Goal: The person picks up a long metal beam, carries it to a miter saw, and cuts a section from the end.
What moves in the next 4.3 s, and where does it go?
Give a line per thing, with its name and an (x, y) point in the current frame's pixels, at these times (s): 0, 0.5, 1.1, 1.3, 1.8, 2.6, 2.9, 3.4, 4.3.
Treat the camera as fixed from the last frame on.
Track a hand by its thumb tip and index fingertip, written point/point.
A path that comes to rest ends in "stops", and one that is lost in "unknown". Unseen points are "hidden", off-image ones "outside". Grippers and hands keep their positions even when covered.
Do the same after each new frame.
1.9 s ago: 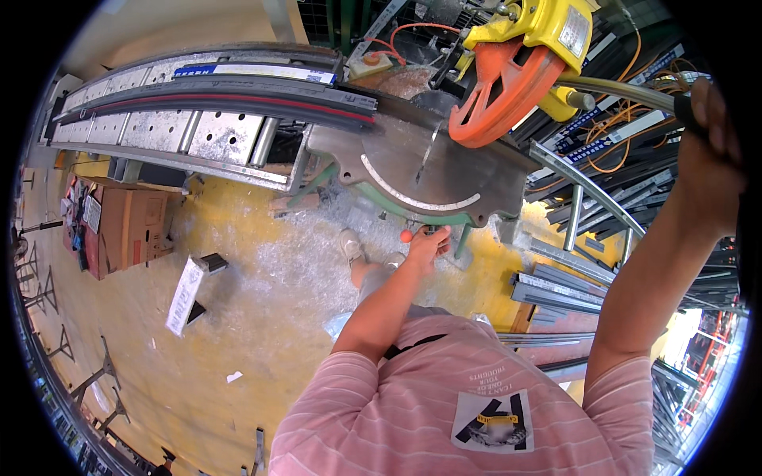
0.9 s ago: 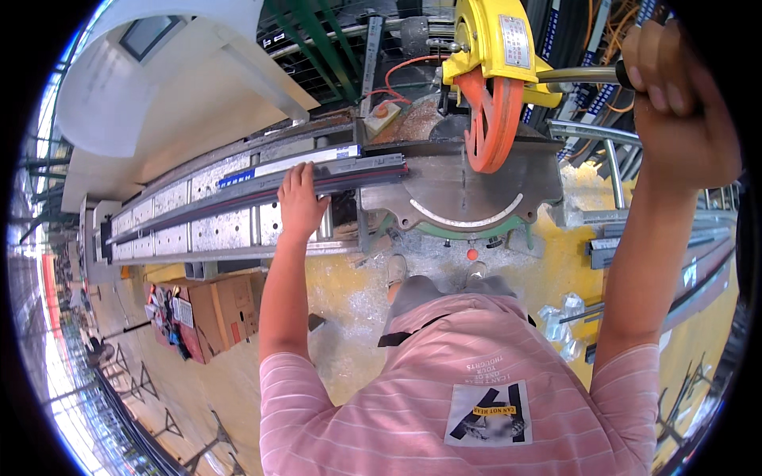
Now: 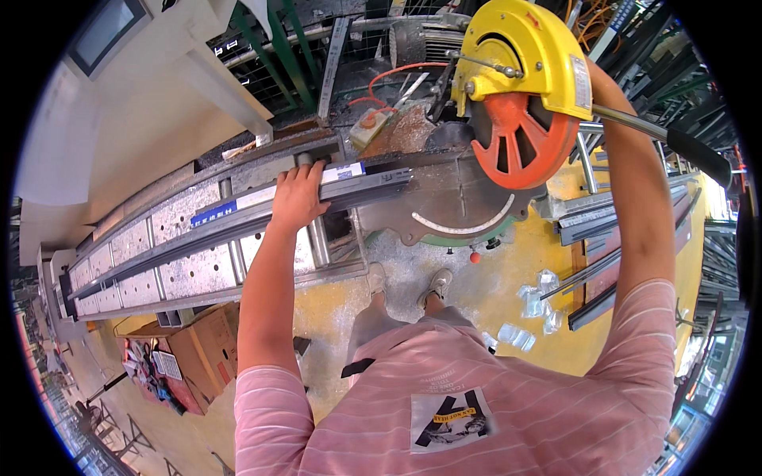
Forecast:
short gray metal profile with white and blue label: (277, 193) (277, 194) (351, 173) (359, 169) (351, 171) (361, 172) (363, 174) (363, 175) (347, 178)
long dark metal beam with red stripe: (238, 224) (232, 225) (296, 205) (303, 203) (294, 198) (293, 209) (291, 215) (285, 227) (277, 225)
left hand: (324, 202)/(320, 161) (332, 201)/(327, 160) (402, 185)/(400, 143) (387, 183)/(399, 137) (389, 190)/(392, 149) (395, 188)/(397, 145) (387, 189)/(388, 145) (388, 186)/(381, 151) (400, 186)/(395, 150)
right hand: (533, 77)/(530, 67) (665, 87)/(648, 70) (409, 202)/(401, 197) (404, 192)/(404, 178) (400, 204)/(424, 183) (400, 195)/(426, 183) (392, 195)/(422, 184) (384, 245)/(373, 223) unknown

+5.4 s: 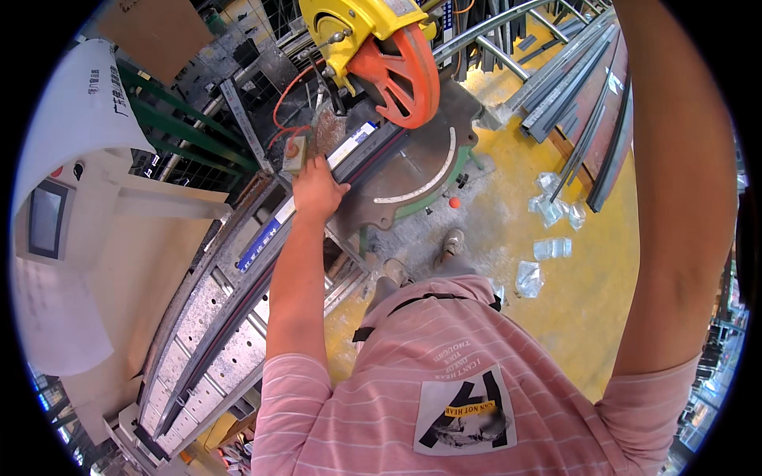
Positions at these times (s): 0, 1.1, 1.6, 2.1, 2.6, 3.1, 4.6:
long dark metal beam with red stripe: (262, 267) (255, 283) (269, 277) (263, 276) (267, 277) (263, 279) (237, 303)
left hand: (345, 186)/(321, 161) (333, 191)/(312, 158) (343, 191)/(324, 158) (343, 189)/(322, 154) (343, 190)/(322, 152) (339, 192)/(313, 159) (321, 183)/(302, 170)
right hand: outside (562, 20)/outside (351, 192)/(343, 191) (350, 187)/(341, 189) (348, 188)/(343, 187) (348, 190)/(341, 187) (513, 284)/(508, 287)

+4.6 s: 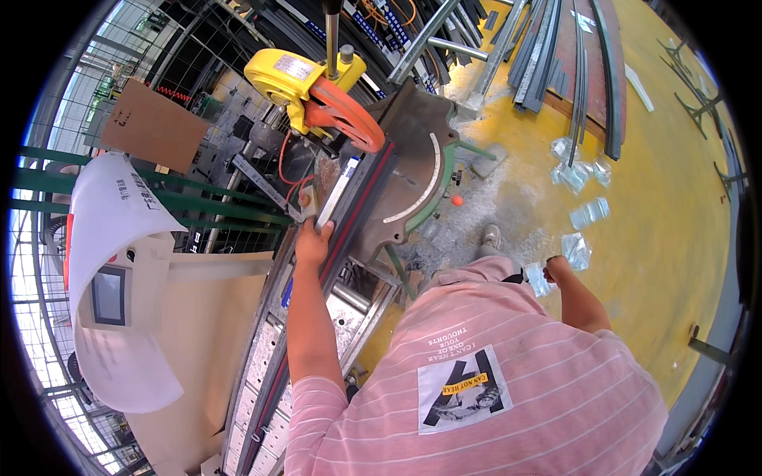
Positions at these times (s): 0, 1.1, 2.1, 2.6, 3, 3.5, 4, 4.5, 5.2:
short gray metal profile with white and blue label: (320, 224) (283, 321) (259, 455) (384, 433) (391, 385) hidden hidden hidden hidden
left hand: (332, 223)/(314, 216) (269, 308)/(274, 315) (247, 460)/(236, 439) (375, 452)/(365, 435) (390, 396)/(383, 382) (354, 365)/(360, 354) (403, 395)/(404, 398) (422, 324)/(429, 318) (460, 276)/(452, 279)
right hand: (547, 261)/(543, 266) (524, 254)/(519, 249) (471, 247)/(466, 243) (425, 376)/(395, 368) (433, 370)/(422, 367) (396, 331)/(393, 324) (394, 336)/(393, 327) (508, 334)/(504, 300) (591, 335)/(586, 336)

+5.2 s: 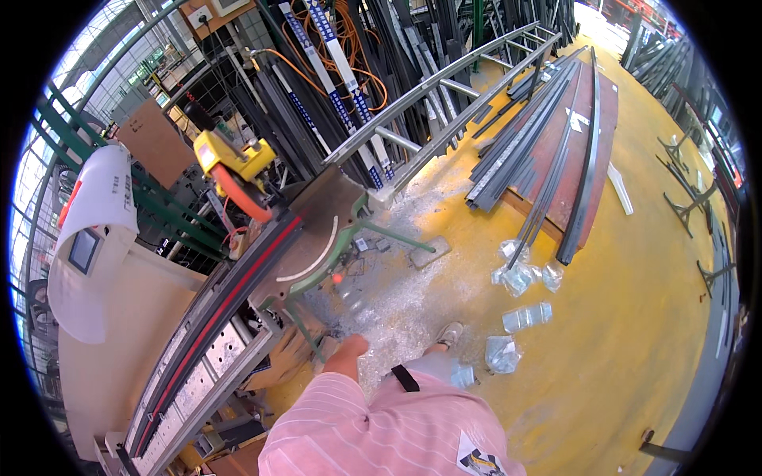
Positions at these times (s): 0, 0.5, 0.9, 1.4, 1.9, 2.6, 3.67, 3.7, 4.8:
left hand: (366, 343)/(361, 343) (507, 252)/(501, 252) (537, 258)/(530, 261) (583, 257)/(576, 259) (671, 217)/(667, 220) (672, 200)/(667, 201) (721, 247)/(718, 247) (723, 249)/(721, 250) (731, 307)/(729, 305)
right hand: (494, 442)/(491, 442) (571, 351)/(570, 347) (588, 383)/(587, 381) (597, 412)/(594, 413) (695, 323)/(692, 325) (708, 268)/(705, 270) (713, 309)/(710, 311) (714, 312)/(711, 314) unknown

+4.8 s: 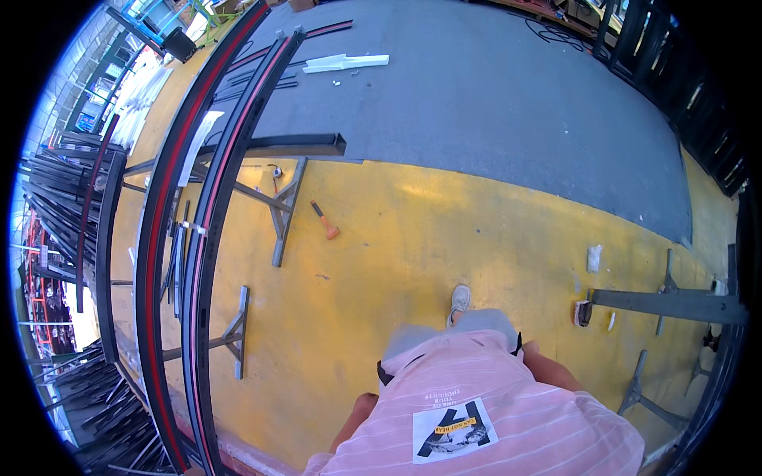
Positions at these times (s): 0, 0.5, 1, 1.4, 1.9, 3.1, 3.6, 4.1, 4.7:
short dark metal beam with red stripe: hidden hidden hidden (184, 174) (184, 174) (184, 174) (184, 174) (179, 175) (164, 132)
left hand: (379, 394)/(377, 396) (427, 161)/(423, 164) (409, 61)/(407, 66) (372, 23)/(371, 27) outside (184, 111)/(187, 115) (212, 83)/(217, 80) (198, 89)/(204, 84) (185, 101)/(190, 104)
right hand: (522, 360)/(522, 359) (536, 146)/(534, 145) (521, 131)/(519, 136) outside (386, 13)/(389, 17) (197, 91)/(200, 94) (186, 166)/(187, 170) (180, 174)/(181, 175) (160, 140)/(160, 142)

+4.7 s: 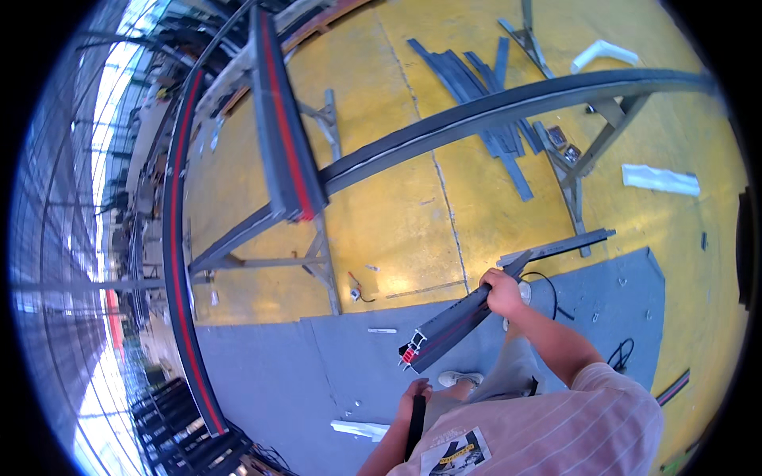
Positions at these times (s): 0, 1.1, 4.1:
short dark metal beam with red stripe: (464, 315) (291, 460) (174, 217)
left hand: (430, 390)/(425, 380) (306, 473)/(297, 474) (172, 223)/(173, 226)
right hand: (489, 291)/(483, 288) (341, 360)/(344, 359) (195, 191)/(196, 191)

